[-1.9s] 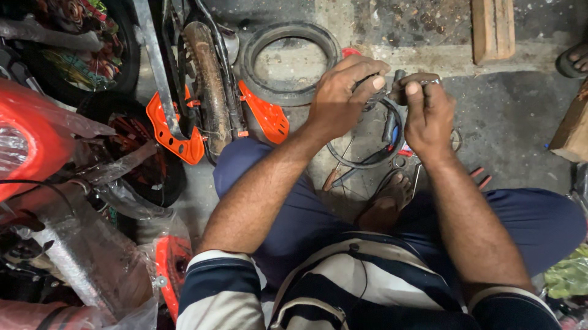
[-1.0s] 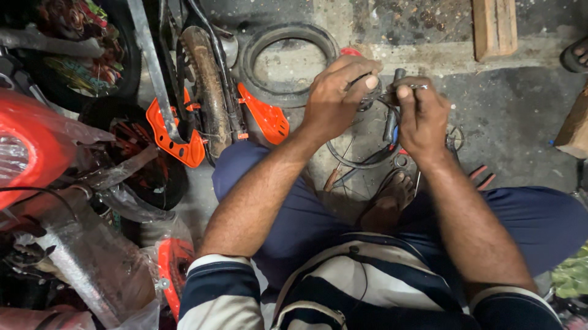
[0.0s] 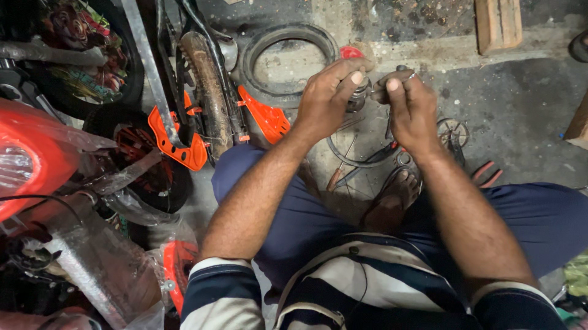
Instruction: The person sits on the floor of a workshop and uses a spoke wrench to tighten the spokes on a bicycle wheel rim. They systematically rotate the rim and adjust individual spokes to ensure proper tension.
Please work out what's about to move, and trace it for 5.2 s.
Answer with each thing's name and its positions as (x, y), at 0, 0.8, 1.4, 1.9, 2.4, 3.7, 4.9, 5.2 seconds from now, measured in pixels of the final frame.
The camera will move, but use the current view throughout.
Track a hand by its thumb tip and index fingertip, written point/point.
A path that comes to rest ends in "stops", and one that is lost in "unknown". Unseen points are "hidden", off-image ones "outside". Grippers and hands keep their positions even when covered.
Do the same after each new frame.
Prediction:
metal bicycle wheel hub: (356, 93) (356, 93) (357, 94) (358, 95) (357, 95) (360, 100) (369, 103) (364, 105)
single metal spoke: (397, 82) (403, 87) (389, 87) (381, 92) (376, 92) (374, 114) (394, 99) (409, 89)
left hand: (359, 74)/(368, 63) (356, 70)/(367, 60) (355, 72)/(367, 63) (356, 74)/(368, 66) (357, 76)/(367, 67) (358, 78)/(367, 70) (365, 83)/(378, 79) (368, 86)/(378, 83)
right hand: (391, 80)/(384, 86) (399, 86)/(399, 70) (389, 84)/(396, 76) (379, 88)/(387, 80) (383, 92)/(389, 83) (364, 121)/(379, 109) (405, 98)/(415, 92) (411, 90)/(426, 67)

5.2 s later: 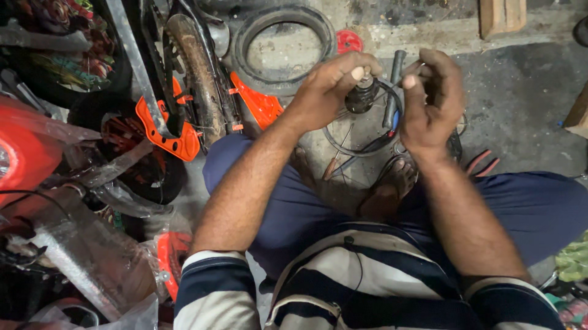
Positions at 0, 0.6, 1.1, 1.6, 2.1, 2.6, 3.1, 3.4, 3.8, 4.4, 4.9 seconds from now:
metal bicycle wheel hub: (361, 93) (358, 93) (360, 96) (360, 76) (332, 64) (324, 68) (337, 83) (339, 86) stops
single metal spoke: (408, 75) (383, 94) hidden hidden hidden hidden hidden hidden hidden hidden hidden
small bunch of metal spokes: hidden hidden hidden hidden hidden hidden (434, 47) (409, 56) (398, 55) (383, 54) (389, 52)
left hand: (365, 72)/(376, 68) (357, 75)/(372, 68) (356, 74)/(370, 74) (354, 72)/(361, 66) (345, 69)/(347, 58) (338, 66)/(335, 56) (350, 72)/(344, 61) (354, 75)/(347, 66) (356, 75)/(352, 64) stops
right hand: (410, 76)/(426, 51) (396, 89)/(403, 75) (395, 93)/(405, 70) (433, 112)/(435, 106) (409, 121)/(422, 123) (426, 115)/(435, 111) (451, 31)/(456, 13) (423, 36)/(426, 22) (407, 38)/(410, 27) (398, 36)/(388, 30) (400, 32)/(396, 23)

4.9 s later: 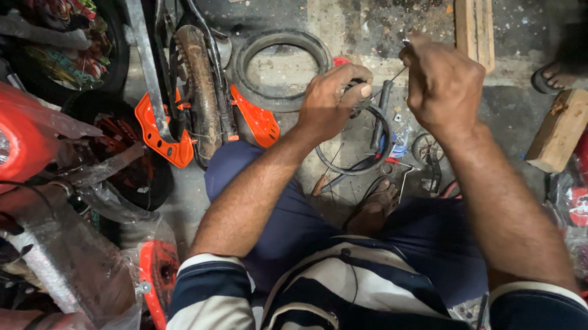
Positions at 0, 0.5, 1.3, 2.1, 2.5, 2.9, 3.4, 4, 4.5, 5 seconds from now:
metal bicycle wheel hub: (356, 97) (358, 96) (359, 105) (363, 110) (362, 113) (359, 113) (364, 127) (348, 106) (355, 110) (355, 113)
small bunch of metal spokes: (403, 68) (383, 80) (419, 64) (416, 90) (402, 96) (374, 98) (391, 73) (362, 155) (388, 107) (371, 107)
left hand: (369, 86)/(367, 77) (369, 87)/(369, 79) (372, 94)/(375, 88) (368, 103)/(377, 91) (370, 102)/(378, 92) (368, 103)/(378, 93) (372, 118)/(383, 111) (349, 101)/(363, 94) (353, 102)/(369, 96) (358, 106)/(372, 97)
right hand: (415, 51)/(414, 42) (385, 58)/(385, 55) (427, 56)/(439, 43) (408, 97)/(421, 89) (399, 97)/(410, 90) (380, 109)/(380, 103) (388, 82)/(387, 77) (364, 162)/(372, 162) (394, 114)/(405, 103) (370, 114)/(378, 106)

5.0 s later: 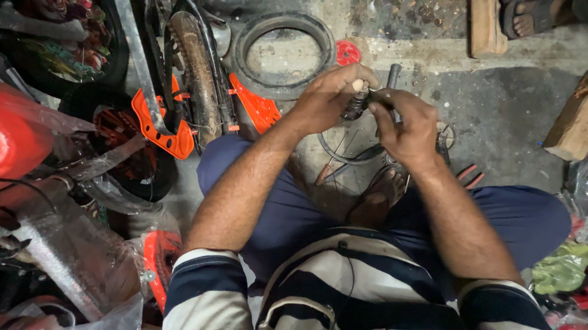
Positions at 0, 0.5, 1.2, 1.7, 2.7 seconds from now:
metal bicycle wheel hub: (356, 101) (360, 101) (381, 100) (367, 92) (396, 97)
small bunch of metal spokes: (372, 94) (376, 95) (397, 99) (396, 84) (428, 90)
left hand: (359, 94)/(373, 84) (363, 92)/(376, 85) (366, 96)/(381, 89) (324, 86)/(334, 74) (398, 120)/(390, 133)
right hand: (372, 102)/(379, 93) (369, 120)/(384, 94) (400, 111)/(399, 87) (425, 110)/(411, 86) (448, 103)/(439, 88)

